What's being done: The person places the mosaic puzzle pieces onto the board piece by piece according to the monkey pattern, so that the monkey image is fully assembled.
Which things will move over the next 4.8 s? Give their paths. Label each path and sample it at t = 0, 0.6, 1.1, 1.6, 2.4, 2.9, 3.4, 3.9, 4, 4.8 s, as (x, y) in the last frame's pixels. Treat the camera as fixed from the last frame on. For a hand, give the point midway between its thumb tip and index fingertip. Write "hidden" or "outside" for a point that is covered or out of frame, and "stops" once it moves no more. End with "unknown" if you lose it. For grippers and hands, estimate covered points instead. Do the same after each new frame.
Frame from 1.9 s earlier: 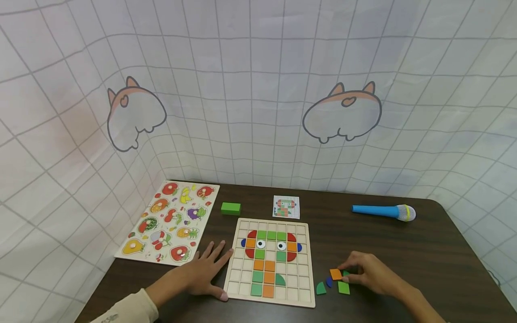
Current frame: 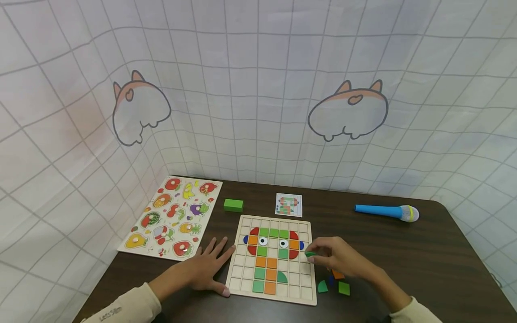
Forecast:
dark green quarter-circle tile: (311, 254) (271, 251) (262, 249) (254, 257) (250, 261) stops
right hand: (304, 254) (266, 252) (257, 248) (250, 255) (250, 257) (271, 251) (321, 263) (338, 280) (339, 282) (329, 276)

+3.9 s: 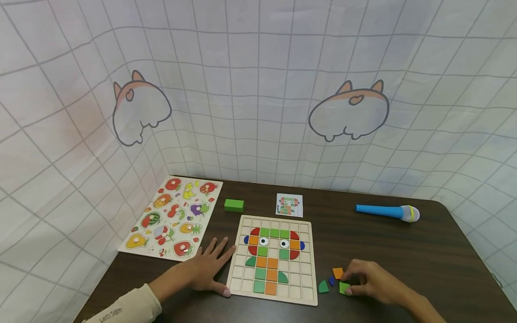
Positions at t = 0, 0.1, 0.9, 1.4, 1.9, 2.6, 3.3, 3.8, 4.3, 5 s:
light green square tile: (344, 288) (344, 288) (339, 282) (294, 273) (257, 271) (250, 272) stops
orange square tile: (338, 273) (338, 273) (338, 273) (338, 273) (338, 273) (338, 273) (338, 273) (338, 272) (338, 272) (331, 264)
right hand: (339, 281) (339, 282) (330, 276) (289, 269) (256, 267) (248, 270) (259, 264) (321, 263) (330, 267) (321, 261)

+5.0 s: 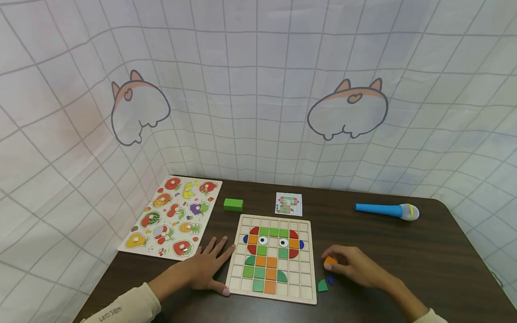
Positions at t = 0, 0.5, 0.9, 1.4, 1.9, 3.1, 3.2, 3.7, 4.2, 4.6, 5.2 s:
orange square tile: (330, 263) (286, 270) (272, 268) (256, 278) (246, 284) stops
dark green quarter-circle tile: (322, 286) (322, 286) (322, 286) (322, 286) (322, 286) (322, 286) (321, 285) (322, 285) (324, 280) (303, 268) (258, 270)
right hand: (320, 260) (281, 269) (266, 267) (254, 273) (247, 281) (312, 272) (315, 276) (317, 281) (317, 279) (295, 268) (252, 268)

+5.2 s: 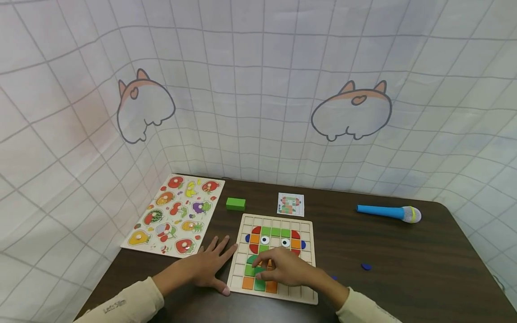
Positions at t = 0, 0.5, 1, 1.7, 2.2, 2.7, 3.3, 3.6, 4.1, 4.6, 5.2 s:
dark green quarter-circle tile: (260, 269) (240, 274) (240, 279) stops
right hand: (254, 267) (238, 273) (238, 277) (237, 279) (237, 280) (236, 280) (235, 279) (236, 278) (237, 279) (246, 268) (310, 251)

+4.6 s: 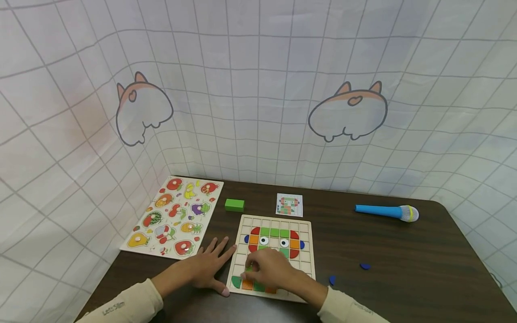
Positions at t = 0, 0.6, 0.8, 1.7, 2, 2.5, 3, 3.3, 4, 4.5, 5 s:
blue semicircle tile: (365, 266) hidden hidden (365, 264) (365, 264) (343, 257) (269, 259) (244, 266) (236, 270) stops
right hand: (245, 269) (309, 251) (332, 250) (358, 259) (358, 263) (336, 255) (264, 257) (243, 263) (236, 265) (245, 262) (312, 268)

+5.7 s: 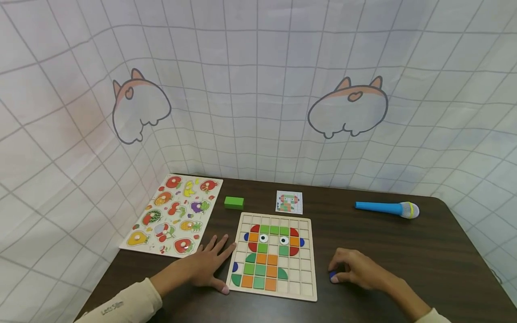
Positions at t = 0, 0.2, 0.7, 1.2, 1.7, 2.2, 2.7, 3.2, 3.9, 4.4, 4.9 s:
blue semicircle tile: (332, 275) (331, 275) (329, 274) (327, 274) (326, 275) (325, 275) (323, 273) (275, 253) (241, 254) stops
right hand: (326, 271) (326, 272) (324, 272) (321, 267) (321, 266) (319, 272) (316, 270) (270, 252) (239, 251) stops

